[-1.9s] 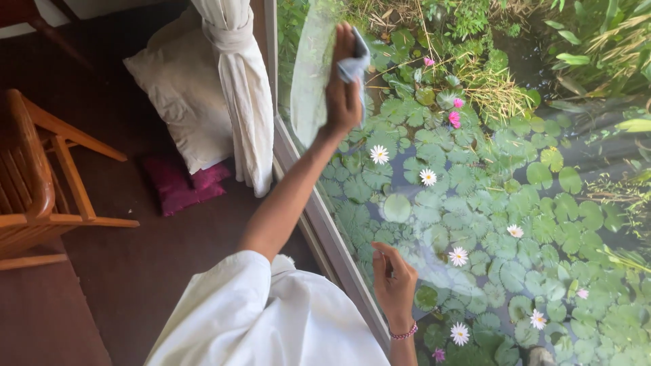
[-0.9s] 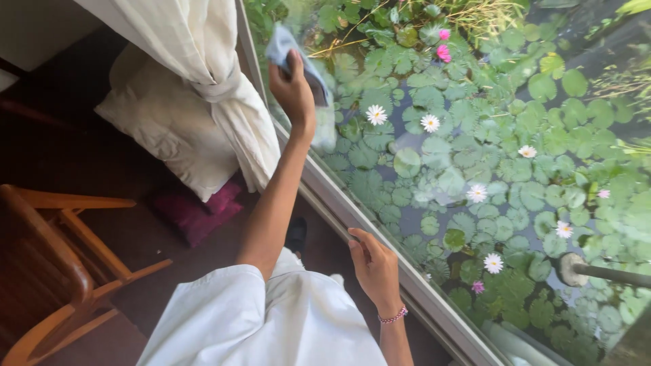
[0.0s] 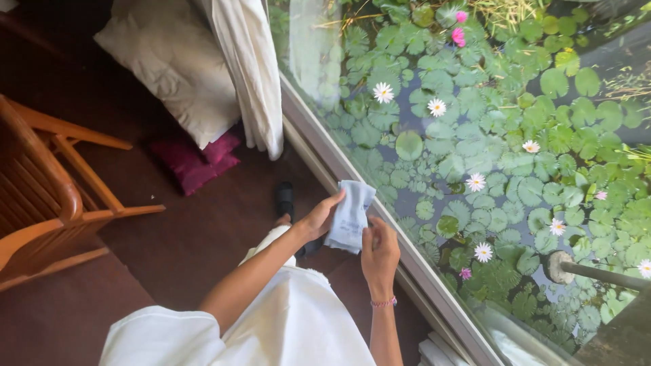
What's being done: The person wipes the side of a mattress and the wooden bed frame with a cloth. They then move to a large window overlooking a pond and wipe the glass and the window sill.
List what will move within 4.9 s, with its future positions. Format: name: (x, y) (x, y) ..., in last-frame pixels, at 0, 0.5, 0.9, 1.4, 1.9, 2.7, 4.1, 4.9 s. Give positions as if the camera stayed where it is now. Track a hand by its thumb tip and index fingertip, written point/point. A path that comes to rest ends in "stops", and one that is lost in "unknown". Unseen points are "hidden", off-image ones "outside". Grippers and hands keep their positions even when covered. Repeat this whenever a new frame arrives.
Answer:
light blue cloth: (350, 216) (351, 221) (341, 191) (296, 107) (310, 148) (294, 129) (288, 119) (281, 113)
white tied-back curtain: (248, 63) (248, 63) (248, 63) (248, 63) (248, 63) (248, 63) (239, 76) (217, 75)
left hand: (346, 194)/(355, 204) (351, 205)/(351, 210) (344, 181)/(338, 189) (293, 111)/(300, 116) (303, 145)/(307, 147) (310, 140)/(300, 125) (271, 108)/(278, 101) (245, 68)/(243, 51)
right hand: (364, 231)/(371, 218) (359, 219)/(361, 211) (353, 186)/(360, 181) (347, 176)/(348, 173) (335, 179)/(335, 176) (325, 189)/(325, 183) (283, 132)/(281, 118) (274, 127)/(275, 108)

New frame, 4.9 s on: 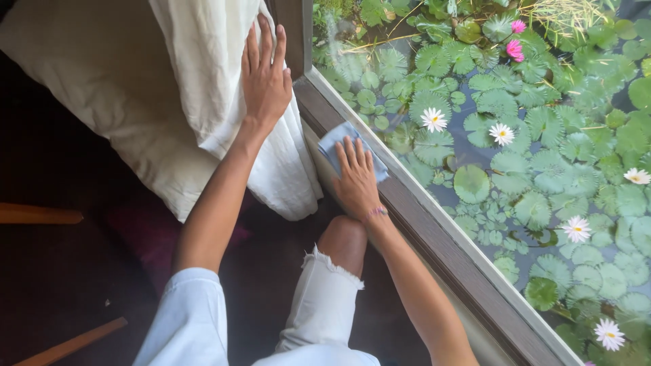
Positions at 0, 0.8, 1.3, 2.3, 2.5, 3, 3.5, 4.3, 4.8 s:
light blue cloth: (351, 153) (311, 99) (367, 176) (488, 308) (448, 260) (423, 230) (541, 361) (463, 285) (510, 339)
white tied-back curtain: (232, 97) (186, 54) (199, 65) (300, 165) stops
left hand: (283, 69)/(281, 27) (263, 74)/(282, 32) (258, 73)/(278, 26) (393, 231)/(396, 195) (391, 223)/(394, 192) (398, 218)/(388, 188) (432, 268)/(436, 235) (422, 263)/(433, 231) (419, 265)/(431, 232)
right hand: (336, 181)/(340, 143) (291, 136)/(295, 90) (349, 198)/(359, 162) (474, 308)/(476, 291) (434, 261)/(431, 246) (415, 237)/(413, 218) (512, 351)/(534, 342) (451, 284)/(465, 265) (491, 328)/(513, 316)

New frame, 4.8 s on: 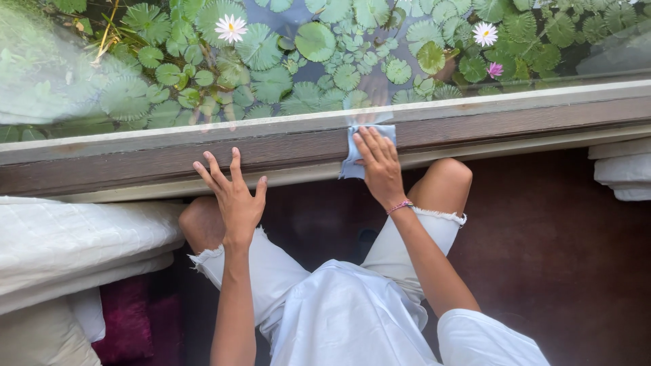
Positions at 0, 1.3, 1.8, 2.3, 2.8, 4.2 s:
light blue cloth: (368, 149) (327, 156) (287, 159) (434, 146) (348, 156) (611, 123)
left hand: (265, 180)/(236, 151) (267, 178)/(236, 149) (262, 170)/(234, 151) (312, 188)/(290, 153) (329, 197)/(319, 156) (372, 155)/(344, 130)
right hand: (353, 158)/(353, 133) (313, 162)/(305, 146) (276, 167)/(266, 149) (423, 155)/(431, 128) (344, 160)/(331, 142) (594, 131)/(604, 110)

